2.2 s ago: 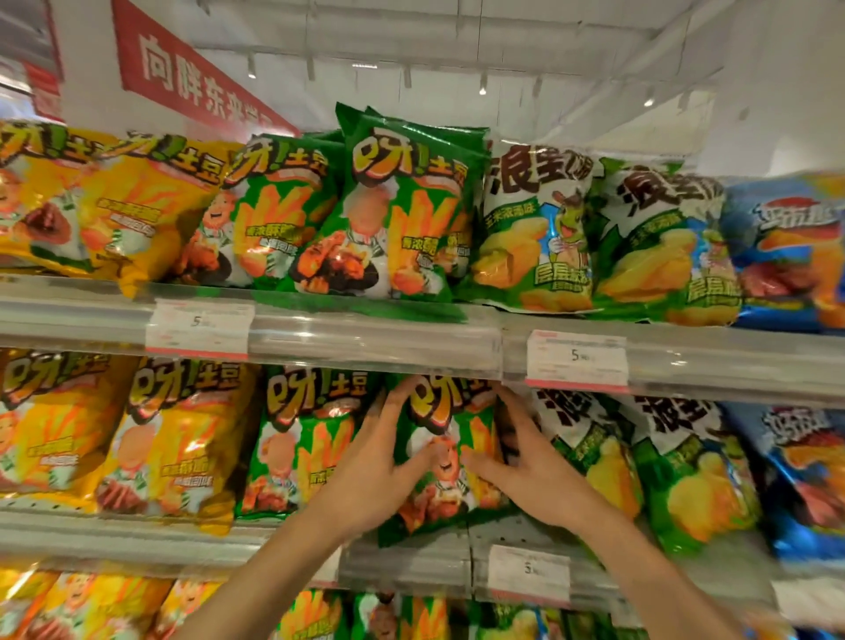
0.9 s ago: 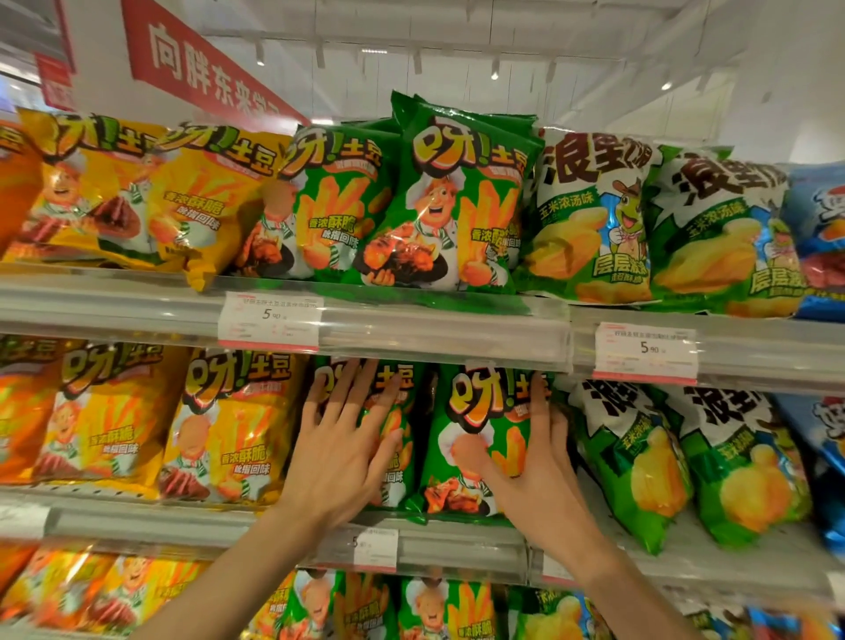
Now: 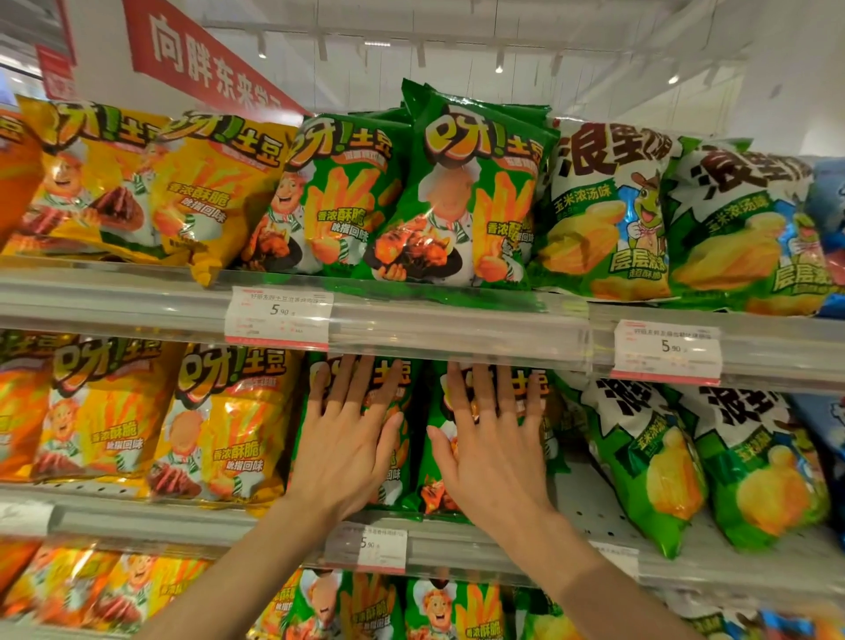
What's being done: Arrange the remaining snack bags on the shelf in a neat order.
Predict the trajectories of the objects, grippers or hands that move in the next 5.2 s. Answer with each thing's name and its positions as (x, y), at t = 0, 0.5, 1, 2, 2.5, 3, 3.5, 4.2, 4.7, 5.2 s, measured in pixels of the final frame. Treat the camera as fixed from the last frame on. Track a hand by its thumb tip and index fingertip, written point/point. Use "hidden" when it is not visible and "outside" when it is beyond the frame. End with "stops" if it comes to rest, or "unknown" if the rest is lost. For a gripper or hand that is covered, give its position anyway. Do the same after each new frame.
green and white frog chip bag: (644, 459) (644, 459) (653, 460) (651, 463) (659, 486) (693, 497) (717, 513) (654, 453) (632, 450) (619, 455)
left hand: (394, 416)/(391, 368) (397, 410)/(391, 372) (665, 478)/(619, 418) (649, 460)/(588, 382) (645, 493)/(605, 399) (701, 489)/(641, 397) (711, 515)/(657, 399) (542, 431)/(538, 398) (530, 422)/(514, 374) (529, 424)/(515, 374)
right hand: (433, 427)/(459, 369) (467, 413)/(483, 361) (689, 440)/(688, 409) (730, 420)/(709, 383) (723, 389)/(721, 374) (731, 504)/(726, 402) (772, 542)/(754, 400) (674, 447)/(688, 376) (591, 433)/(604, 379) (584, 433)/(597, 382)

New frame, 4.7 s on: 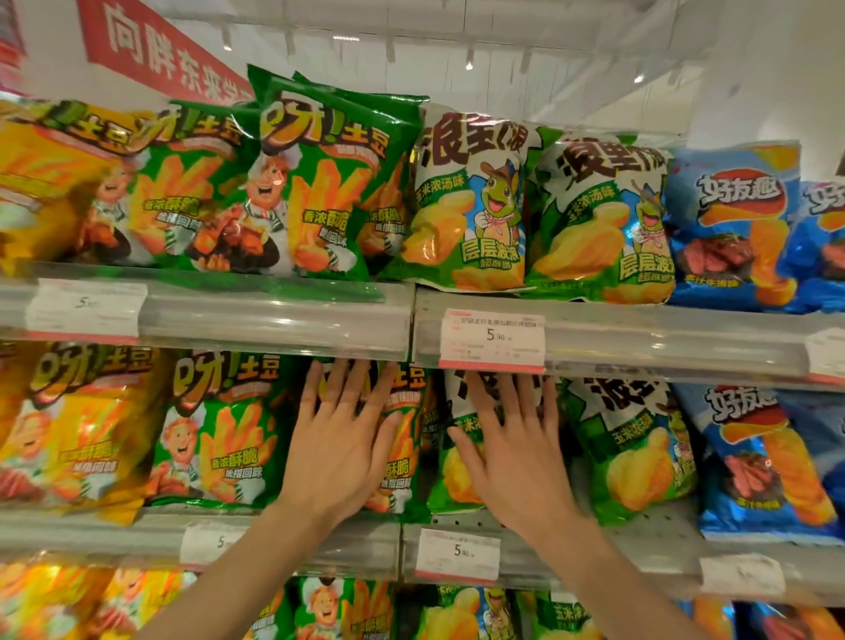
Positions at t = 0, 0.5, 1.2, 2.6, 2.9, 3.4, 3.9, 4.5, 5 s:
green and white frog chip bag: (631, 446) (631, 446) (616, 442) (694, 504) (701, 508) (620, 453) (615, 453) (619, 455) (648, 457)
left hand: (394, 415)/(386, 367) (393, 416)/(386, 366) (662, 455)/(616, 391) (719, 493)/(651, 396) (730, 507)/(665, 393) (543, 410)/(518, 376) (532, 432)/(524, 380) (532, 438)/(515, 388) (773, 459)/(754, 406)
right hand: (456, 424)/(477, 370) (451, 424)/(472, 373) (694, 439)/(691, 396) (752, 506)/(750, 402) (769, 513)/(765, 409) (653, 445)/(666, 378) (591, 446)/(601, 391) (602, 434)/(610, 379) (800, 441)/(793, 397)

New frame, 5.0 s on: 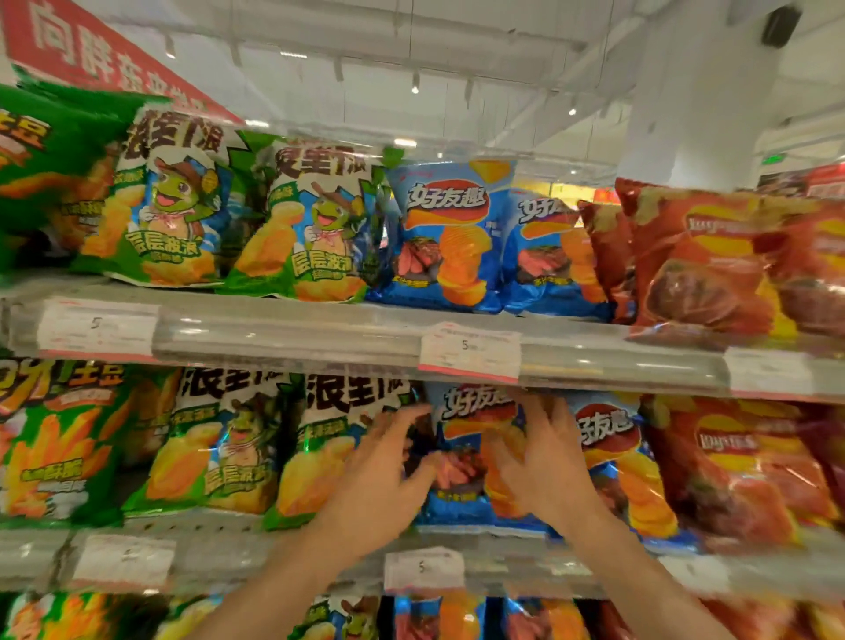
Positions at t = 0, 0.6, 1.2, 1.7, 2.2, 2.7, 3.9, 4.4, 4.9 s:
blue steak-flavor chip bag: (478, 458) (491, 456) (527, 468) (532, 476) (484, 455) (475, 453) (499, 447) stops
blue steak-flavor chip bag: (623, 465) (623, 465) (623, 465) (623, 465) (623, 465) (623, 465) (595, 467) (612, 466) (575, 473)
left hand: (440, 452)/(436, 401) (480, 436)/(467, 381) (513, 440)/(493, 379) (522, 484)/(495, 388) (391, 431)/(389, 400) (387, 442)/(378, 395) (613, 473)/(579, 413) (614, 455)/(587, 391) (592, 466)/(548, 387)
right hand: (490, 435)/(508, 395) (515, 451)/(519, 391) (540, 459)/(547, 389) (544, 468)/(559, 388) (487, 453)/(503, 382) (434, 451)/(441, 410) (627, 465)/(635, 414) (654, 452)/(656, 409) (616, 446)/(614, 402)

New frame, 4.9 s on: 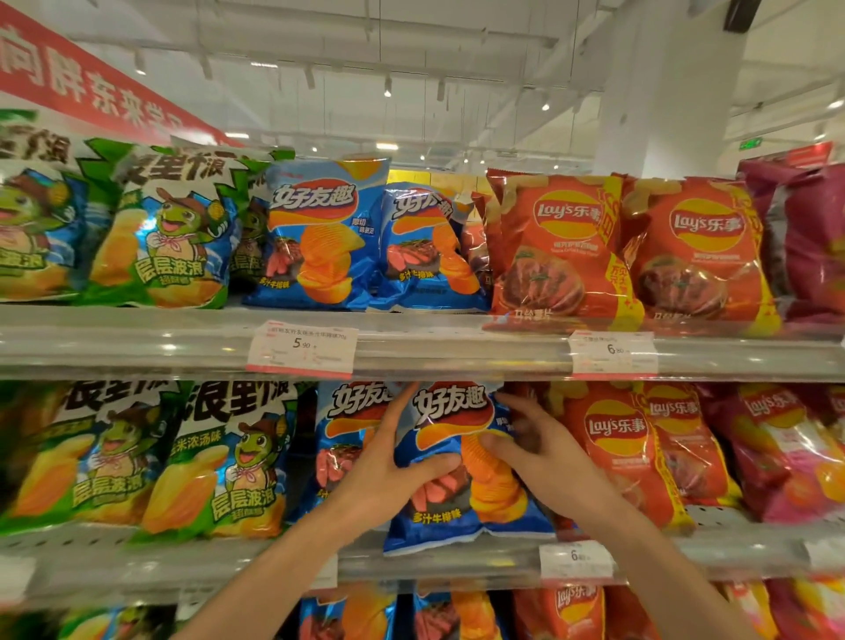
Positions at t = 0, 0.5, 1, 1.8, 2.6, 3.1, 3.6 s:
blue steak-flavor chip bag: (350, 442) (350, 442) (350, 442) (372, 457) (366, 454) stops
blue steak-flavor chip bag: (459, 466) (461, 489) (474, 491) (491, 450) (489, 455) stops
left hand: (453, 458)/(420, 381) (450, 475)/(427, 399) (467, 486)/(426, 389) (388, 437)/(383, 396) (401, 451)/(386, 399) stops
right hand: (485, 437)/(492, 392) (477, 480)/(482, 400) (499, 490)/(509, 402) (501, 436)/(511, 375) (446, 443)/(472, 400) (460, 460)/(459, 398) (436, 454)/(455, 399)

